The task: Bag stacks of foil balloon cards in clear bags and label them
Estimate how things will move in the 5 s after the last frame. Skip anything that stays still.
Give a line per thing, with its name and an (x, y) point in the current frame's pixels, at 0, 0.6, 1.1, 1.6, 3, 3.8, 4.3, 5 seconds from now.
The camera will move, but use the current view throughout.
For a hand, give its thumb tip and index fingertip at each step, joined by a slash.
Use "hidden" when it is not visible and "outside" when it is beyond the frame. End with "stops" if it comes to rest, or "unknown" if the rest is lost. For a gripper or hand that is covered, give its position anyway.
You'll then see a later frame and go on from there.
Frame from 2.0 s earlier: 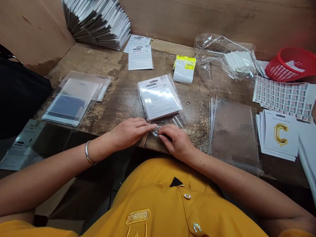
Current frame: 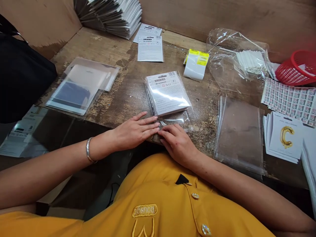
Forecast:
clear bag of balloon cards: (168, 95) (167, 95) (173, 99) (175, 101) (171, 100) (167, 102) (169, 98) (170, 104)
left hand: (148, 134)/(158, 131) (151, 134)/(158, 132) (158, 129)/(159, 130) (156, 130)/(160, 133) (153, 110)/(152, 115) (149, 107)/(151, 104) (164, 124)/(166, 105) (186, 63)/(183, 58)
right hand: (162, 139)/(158, 140) (160, 136)/(160, 140) (269, 205)/(267, 213) (255, 201)/(249, 202) (189, 107)/(187, 114) (184, 105)/(182, 107) (183, 120)/(180, 105) (208, 60)/(212, 58)

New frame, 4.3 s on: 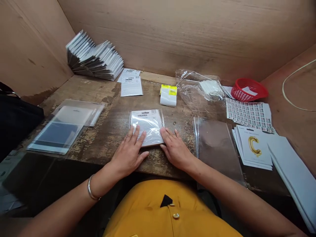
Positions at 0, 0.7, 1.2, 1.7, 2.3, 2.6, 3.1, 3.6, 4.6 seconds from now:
yellow barcode sticker: hidden (172, 92) (172, 92) (172, 93) (171, 93) (173, 94) (189, 85) (150, 129) (148, 135)
left hand: (145, 151)/(146, 133) (154, 101)/(153, 96) (170, 89)/(170, 90) (171, 91)/(174, 92) (171, 92)/(173, 92) (169, 93)/(173, 93) (159, 94)/(157, 93) (140, 151)/(148, 145) (142, 150)/(148, 145)
right hand: (162, 144)/(158, 131) (176, 93)/(178, 91) (170, 92)/(171, 94) (172, 94)/(171, 92) (172, 94)/(170, 93) (174, 94)/(173, 91) (193, 89)/(193, 89) (149, 126)/(154, 130) (150, 132)/(153, 136)

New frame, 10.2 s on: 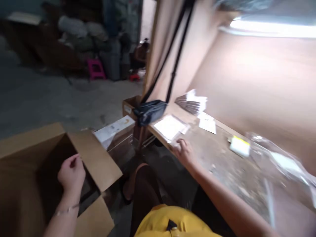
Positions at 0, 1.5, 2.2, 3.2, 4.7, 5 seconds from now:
stack of foil balloon cards: (207, 123) (216, 121) (219, 131) (220, 137) (229, 144) (227, 155)
left hand: (86, 154)/(85, 153) (208, 121)/(205, 118) (201, 104)/(205, 97) unknown
right hand: (177, 147)/(177, 146) (217, 121)/(217, 123) (219, 132)/(216, 130) (220, 137)/(219, 136) (233, 154)/(231, 148) (240, 154)/(239, 147)

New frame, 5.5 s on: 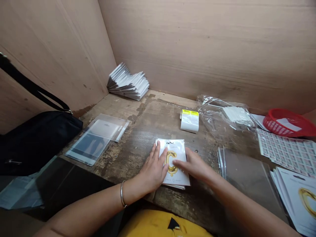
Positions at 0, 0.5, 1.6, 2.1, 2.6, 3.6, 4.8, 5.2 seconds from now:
small bunch of foil balloon cards: hidden hidden (135, 77) (136, 77) (135, 77) (136, 77) (138, 77) (137, 67)
single foil balloon card: hidden hidden hidden hidden hidden hidden (140, 82) (142, 76)
left hand: (167, 167)/(168, 151) (133, 103)/(137, 97) (129, 87)/(136, 82) (130, 86)/(135, 82) (129, 85)/(136, 84) (133, 89)/(137, 85) (131, 83)/(135, 78) (130, 73)/(133, 68)
right hand: (175, 160)/(178, 154) (169, 147)/(168, 146) (139, 88)/(135, 83) (140, 89)/(137, 84) (140, 89)/(136, 85) (142, 91)/(138, 85) (135, 90)/(134, 91) (138, 81)/(136, 83)

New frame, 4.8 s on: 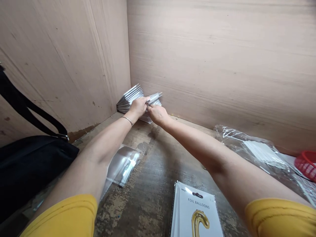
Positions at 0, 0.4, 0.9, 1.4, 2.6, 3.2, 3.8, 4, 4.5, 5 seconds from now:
stack of foil balloon cards: (197, 215) (197, 215) (197, 215) (176, 192) (208, 236) outside outside outside outside (246, 225)
small bunch of foil balloon cards: (154, 98) (156, 88) outside (183, 192) hidden hidden hidden hidden hidden hidden
single foil balloon card: (156, 104) (163, 99) hidden (223, 224) (213, 225) hidden hidden hidden hidden hidden
left hand: (145, 103)/(150, 99) (148, 94)/(152, 89) outside outside outside/(179, 190) outside outside outside outside outside/(225, 217)
right hand: (149, 111)/(147, 112) (158, 104)/(154, 105) unknown

